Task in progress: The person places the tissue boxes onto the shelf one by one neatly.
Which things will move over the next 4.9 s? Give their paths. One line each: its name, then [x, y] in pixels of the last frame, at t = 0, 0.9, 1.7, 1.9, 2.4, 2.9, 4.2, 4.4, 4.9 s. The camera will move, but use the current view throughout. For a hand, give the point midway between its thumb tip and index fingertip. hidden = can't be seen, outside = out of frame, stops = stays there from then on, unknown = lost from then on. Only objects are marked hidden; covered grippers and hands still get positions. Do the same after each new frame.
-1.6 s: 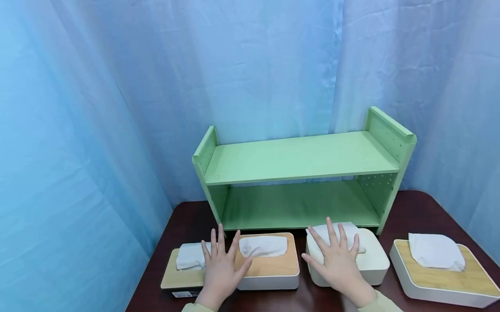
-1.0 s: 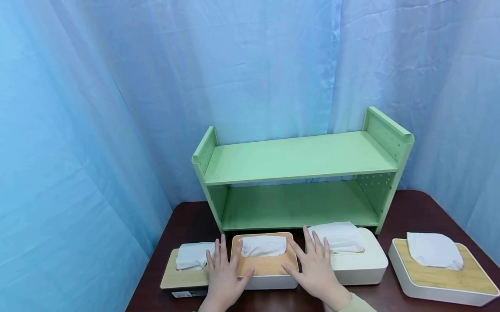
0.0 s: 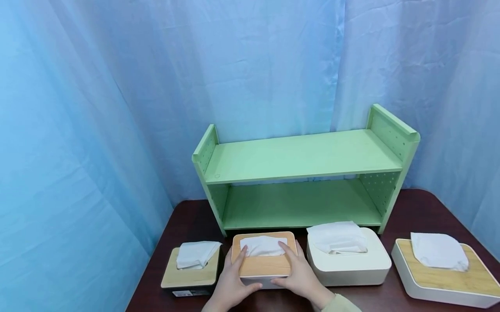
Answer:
white tissue box with orange wooden lid: [264, 258] [264, 259] [263, 234] [264, 229] [264, 226] [263, 220] [262, 214] stops
left hand: [259, 261] [258, 261] [256, 238] [257, 233] [257, 228] [256, 219] [257, 227] [262, 236] [262, 238]
right hand: [278, 260] [278, 260] [277, 236] [278, 231] [279, 227] [280, 218] [291, 227] [290, 237] [289, 240]

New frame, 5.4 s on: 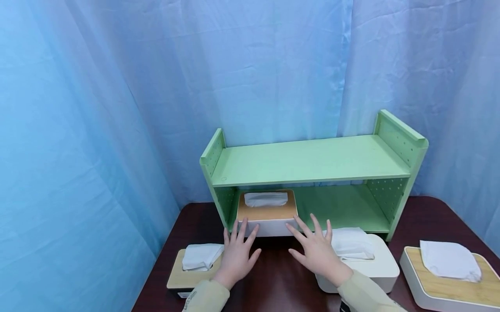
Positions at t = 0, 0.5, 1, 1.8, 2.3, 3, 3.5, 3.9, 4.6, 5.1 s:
white tissue box with orange wooden lid: [267, 212] [266, 206] [264, 202] stops
left hand: [264, 235] [262, 224] [261, 221] stops
right hand: [291, 236] [289, 227] [287, 220] [286, 216] [288, 216] [309, 232] [341, 237] [368, 235] [381, 250] [376, 261]

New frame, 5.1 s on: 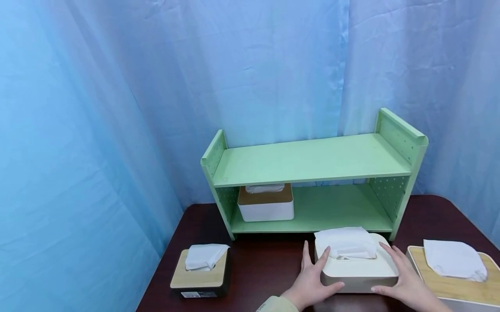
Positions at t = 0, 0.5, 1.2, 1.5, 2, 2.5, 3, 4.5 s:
all-white rounded tissue box: [356, 262] [356, 261] [354, 263] [350, 261] [342, 247] [338, 240] [338, 233] [338, 215]
left hand: [339, 263] [339, 262] [337, 263] [333, 263] [326, 252] [322, 246] [323, 238] [317, 216]
right hand: [378, 260] [373, 264] [371, 264] [368, 263] [361, 252] [357, 245] [358, 237] [360, 216]

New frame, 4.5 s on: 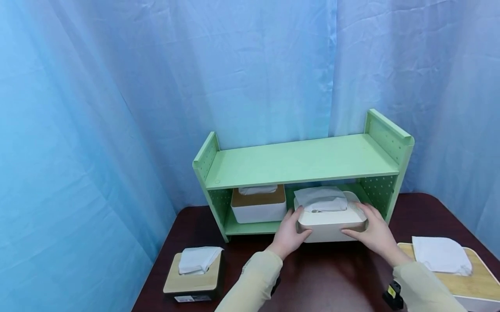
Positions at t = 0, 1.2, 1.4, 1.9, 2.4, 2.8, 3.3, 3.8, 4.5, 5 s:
all-white rounded tissue box: [330, 215] [330, 214] [328, 210] [328, 204] [327, 201] stops
left hand: [310, 216] [320, 245] [318, 238] [316, 228] unknown
right hand: [351, 215] [349, 238] [348, 232] [346, 223] [344, 219] [344, 218] [342, 219] [342, 224] [329, 245] [324, 252]

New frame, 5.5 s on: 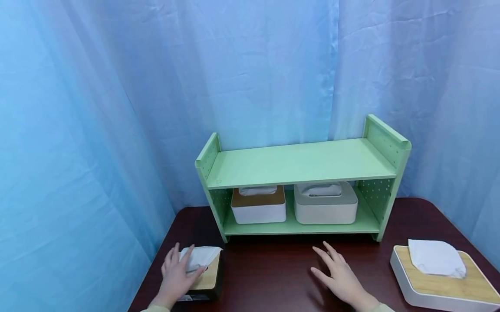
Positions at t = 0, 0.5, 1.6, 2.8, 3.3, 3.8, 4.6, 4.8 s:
black tissue box with pale wooden lid: [192, 274] [194, 273] [208, 273] [247, 271] [257, 270] [263, 270] [275, 276] [276, 276]
left hand: [205, 254] [192, 268] [204, 270] [245, 269] [254, 268] [254, 272] [264, 278] [264, 279]
right hand: [315, 256] [298, 253] [257, 267] [263, 272] [271, 272] [276, 273] [292, 279] [292, 279]

